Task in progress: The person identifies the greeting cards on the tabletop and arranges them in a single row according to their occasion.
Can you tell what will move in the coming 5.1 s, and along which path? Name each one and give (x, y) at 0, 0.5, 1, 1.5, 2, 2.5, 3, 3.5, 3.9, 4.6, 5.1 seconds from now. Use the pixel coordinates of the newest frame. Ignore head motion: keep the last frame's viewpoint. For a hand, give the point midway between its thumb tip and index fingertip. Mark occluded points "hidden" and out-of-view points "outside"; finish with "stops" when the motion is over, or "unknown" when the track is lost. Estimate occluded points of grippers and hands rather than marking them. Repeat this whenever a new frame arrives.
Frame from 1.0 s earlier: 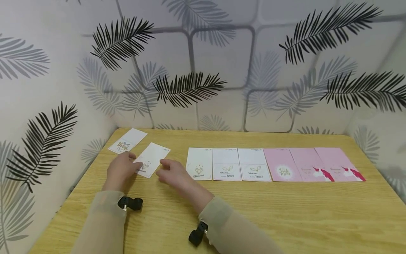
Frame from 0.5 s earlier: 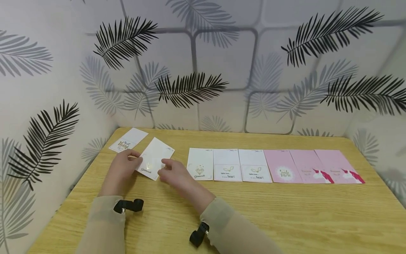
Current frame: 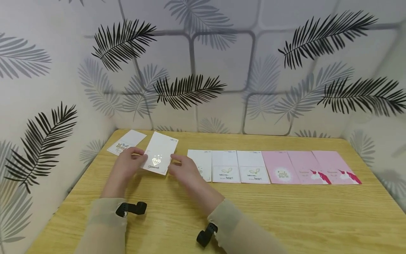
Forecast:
white card with gold diamond: (160, 153) (171, 154) (172, 160) stops
left hand: (152, 153) (162, 156) (165, 162) (164, 165) (164, 165) (164, 165) (164, 166) (163, 167) (163, 166) (145, 150) (131, 144)
right hand: (174, 160) (185, 158) (184, 161) (183, 163) (183, 164) (182, 165) (179, 168) (179, 168) (179, 168) (174, 156) (164, 159)

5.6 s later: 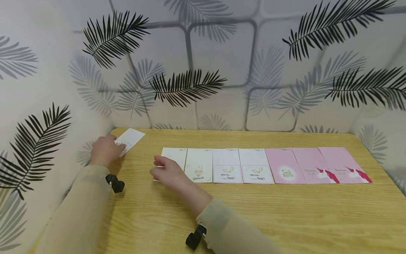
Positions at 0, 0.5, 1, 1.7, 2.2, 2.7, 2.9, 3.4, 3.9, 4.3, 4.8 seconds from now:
white Thank You card: (126, 142) (127, 142) (126, 143) (124, 145) (123, 144) (130, 147) (136, 148) (139, 153) (142, 158) (144, 161) (145, 162)
left hand: (127, 141) (124, 143) (124, 143) (120, 145) (117, 144) (125, 147) (130, 148) (134, 152) (137, 157) (139, 161) (140, 162)
right hand: (158, 160) (159, 160) (159, 161) (159, 161) (154, 162) (150, 164) (149, 165) (150, 165) (152, 167) stops

